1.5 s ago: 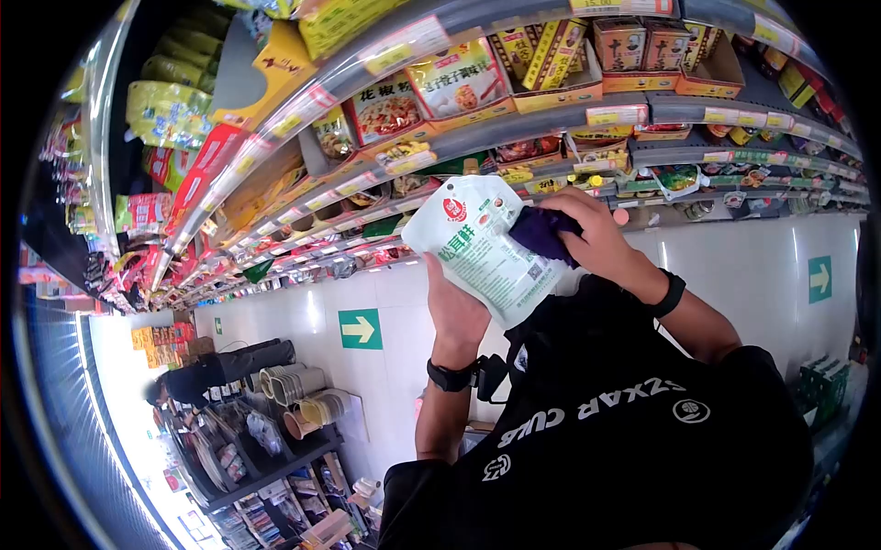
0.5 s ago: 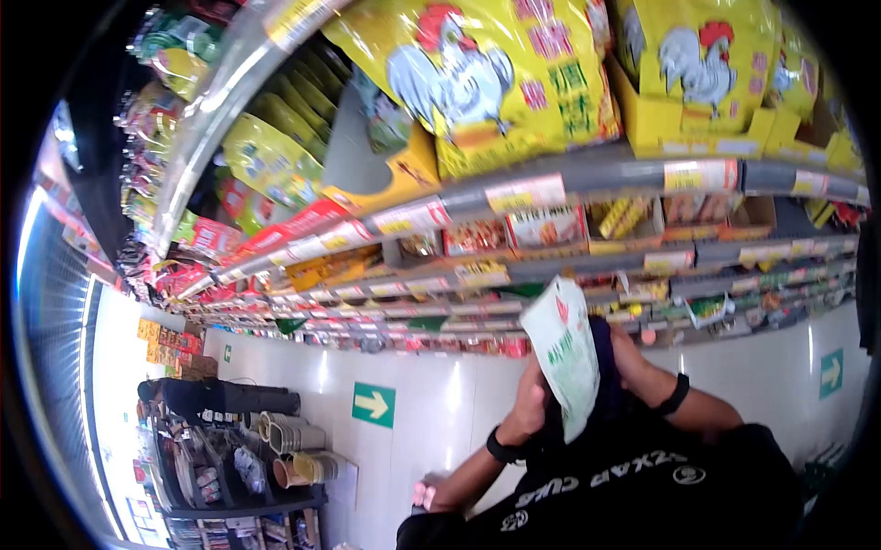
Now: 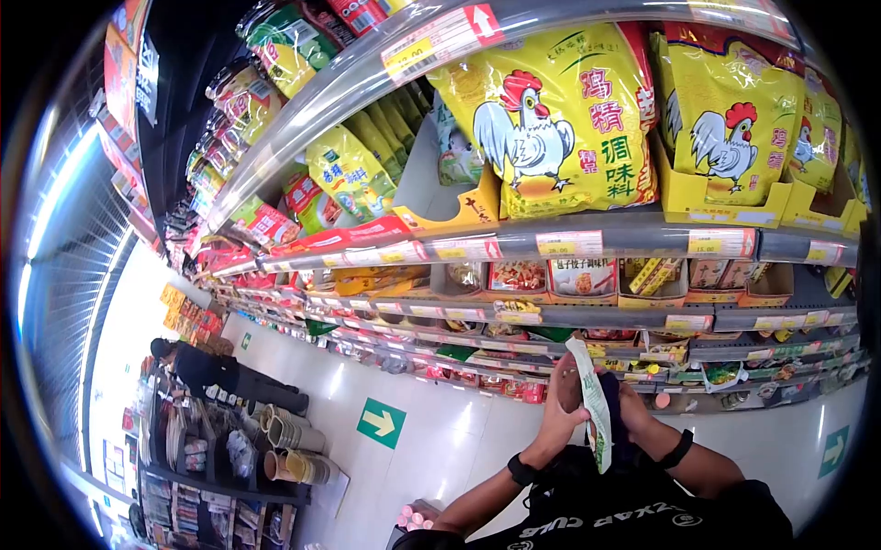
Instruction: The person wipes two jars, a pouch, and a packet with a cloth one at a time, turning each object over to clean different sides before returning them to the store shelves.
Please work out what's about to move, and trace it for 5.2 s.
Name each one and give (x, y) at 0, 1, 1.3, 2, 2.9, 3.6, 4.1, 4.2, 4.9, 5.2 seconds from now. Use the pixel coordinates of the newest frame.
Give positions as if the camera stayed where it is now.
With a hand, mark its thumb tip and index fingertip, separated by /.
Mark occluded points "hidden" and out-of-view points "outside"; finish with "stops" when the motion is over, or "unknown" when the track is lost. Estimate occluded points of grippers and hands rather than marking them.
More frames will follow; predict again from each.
white and green seasoning pouch: (592, 401) (389, 202) (387, 160) (395, 158) (442, 162) stops
purple cloth: (613, 410) (637, 415) (655, 421) (654, 416) (660, 418) (666, 419) (583, 432) (564, 435) (473, 433) (466, 431)
left hand: (590, 412)/(570, 352) (326, 238)/(314, 228) (318, 177)/(307, 175) (330, 173)/(312, 172) (390, 160)/(366, 150) (518, 362)/(511, 338) (573, 463)/(584, 430) (556, 457)/(560, 432) (474, 450)/(469, 432) (457, 439)/(457, 423)
right hand: (605, 387)/(589, 393) (637, 387)/(627, 396) (662, 394)/(648, 402) (663, 385)/(650, 396) (668, 390)/(652, 396) (677, 386)/(660, 397) (592, 409)/(575, 407) (575, 413)/(559, 407) (458, 453)/(492, 404) (459, 449)/(478, 413)

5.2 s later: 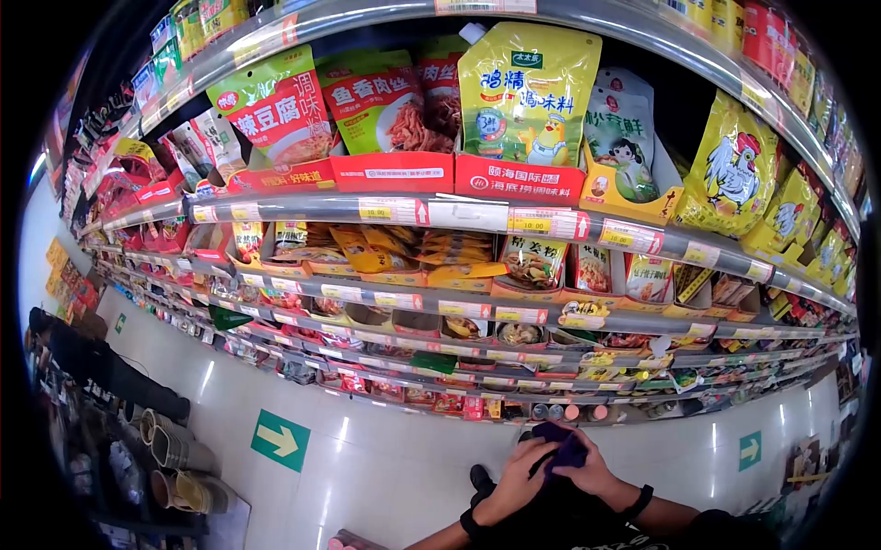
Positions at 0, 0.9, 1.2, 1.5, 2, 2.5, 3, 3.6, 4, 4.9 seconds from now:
purple cloth: (559, 448) (584, 424) (617, 414) (658, 404) (682, 399) (661, 379) (620, 363) (638, 369) (651, 377) (685, 400)
left hand: (551, 461)/(554, 441) (494, 430)/(485, 448) (544, 416)/(536, 422) (579, 414)/(576, 409) (567, 381)/(568, 369) (536, 339)/(533, 319) (541, 327)/(539, 304) (560, 345)/(542, 357) (568, 338)/(566, 327) (597, 276)/(583, 260)
right hand: (551, 472)/(559, 426) (576, 436)/(587, 407) (611, 426)/(623, 401) (651, 416)/(660, 388) (677, 412)/(686, 384) (656, 392)/(670, 366) (615, 377)/(629, 348) (626, 382)/(642, 355) (641, 389)/(656, 360) (678, 414)/(686, 387)

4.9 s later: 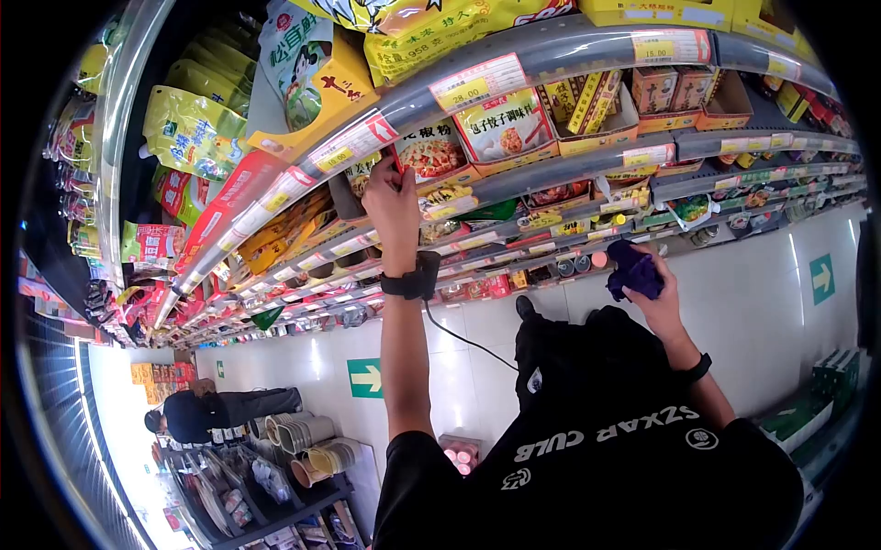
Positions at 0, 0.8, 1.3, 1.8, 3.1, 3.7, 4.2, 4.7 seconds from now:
purple cloth: (633, 271) (635, 267) (574, 292) (491, 329) (660, 286) (610, 330) (501, 324) (467, 361)
yellow Sichuan pepper powder packet: (428, 148) (417, 187) (487, 272) (482, 310) (633, 298) (570, 298) (487, 332) (470, 351)
left hand: (413, 168)/(393, 160) (369, 223)/(379, 206) (429, 292)/(452, 274) (429, 326)/(458, 312) (607, 315)/(623, 284) (565, 299)/(580, 284) (511, 349)/(523, 326) (473, 346)/(484, 312)
right hand: (626, 294)/(632, 251) (627, 285)/(635, 245) (591, 305)/(572, 261) (488, 350)/(486, 319) (659, 310)/(651, 278) (611, 362)/(591, 320) (511, 348)/(480, 316) (477, 377)/(445, 355)

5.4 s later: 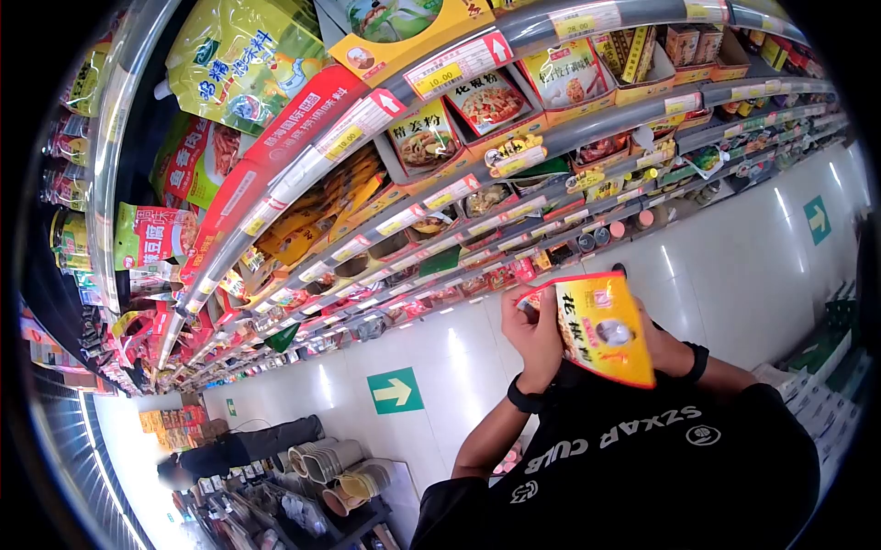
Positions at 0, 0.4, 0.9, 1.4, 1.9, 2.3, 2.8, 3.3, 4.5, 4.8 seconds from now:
purple cloth: (615, 285) (618, 282) (647, 250) (696, 208) (704, 159) (701, 147) (703, 178) (689, 245) (764, 203) (766, 197)
yellow Sichuan pepper powder packet: (595, 327) (548, 304) (492, 212) (477, 116) (485, 119) (483, 126) (510, 91) (490, 97) stops
yellow and white dumpling seasoning packet: (567, 73) (567, 73) (567, 73) (567, 73) (567, 73) (567, 73) (567, 73) (567, 73) (567, 69) (567, 109)
left hand: (548, 288)/(535, 291) (501, 299)/(518, 291) (476, 258)/(463, 232) (468, 130)/(446, 109) (478, 120)/(456, 107) (476, 131)/(454, 124) (546, 73)/(520, 51) (537, 83)/(511, 58) (560, 66)/(548, 63) (557, 89)/(545, 87)
right hand: (602, 328)/(583, 297) (615, 284)/(608, 266) (646, 254)/(639, 236) (694, 209)/(687, 194) (706, 158)/(695, 143) (705, 145)/(693, 133) (707, 176)/(696, 162) (692, 242)/(686, 226) (764, 198)/(757, 185) (770, 195)/(758, 180)

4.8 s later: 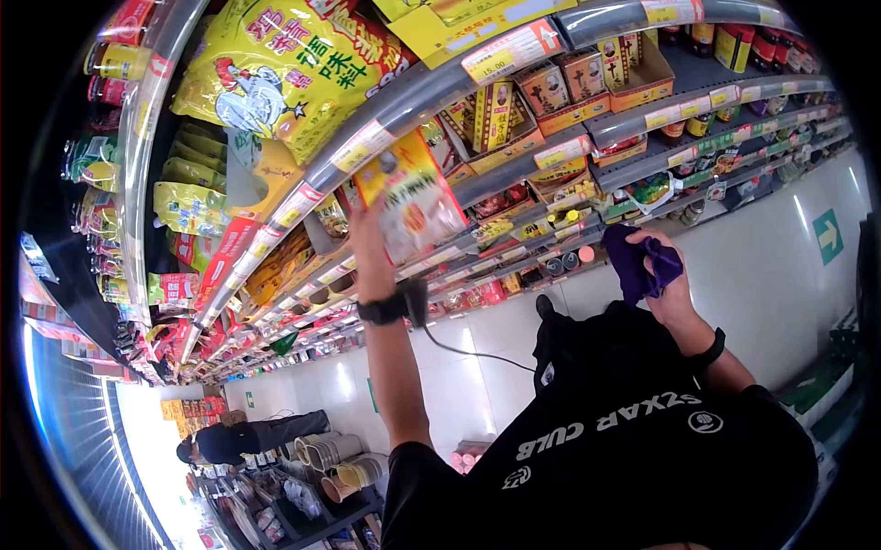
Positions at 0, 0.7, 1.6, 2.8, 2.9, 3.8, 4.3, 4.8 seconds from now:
purple cloth: (640, 263) (617, 268) (553, 305) (505, 415) (514, 425) (547, 443) (597, 407) (592, 389)
yellow and white dumpling seasoning packet: (410, 198) (558, 291) (535, 297) (483, 405) (492, 409) (524, 396) (557, 385) (555, 391)
left hand: (381, 194)/(383, 187) (551, 292)/(552, 276) (484, 291)/(529, 258) (442, 408)/(469, 390) (457, 415)/(481, 399) (504, 424)/(531, 399) (539, 409)/(570, 372) (531, 408)/(564, 378)
right hand: (645, 260)/(632, 241) (622, 271)/(611, 242) (568, 318)/(550, 302) (519, 433)/(493, 415) (529, 442)/(502, 426) (560, 454)/(537, 447) (610, 419)/(586, 410) (604, 406)/(586, 393)

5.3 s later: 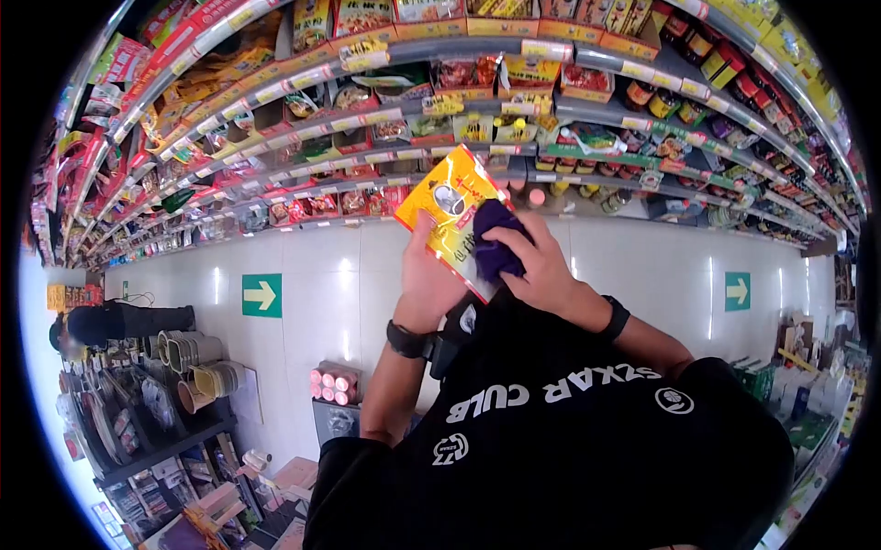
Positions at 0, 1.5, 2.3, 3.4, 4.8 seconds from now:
purple cloth: (498, 241) (468, 192) (398, 215) (412, 232) (629, 166)
yellow and white dumpling seasoning packet: (460, 220) (396, 218) (374, 246) (386, 257) (486, 130)
left hand: (422, 208)/(467, 188) (368, 203)/(384, 195) (335, 209)/(389, 196) (342, 220)/(403, 209) (480, 102)/(510, 106)
right hand: (504, 270)/(492, 236) (468, 205)/(467, 176) (414, 237)/(389, 194) (433, 246)/(409, 224) (635, 188)/(634, 155)

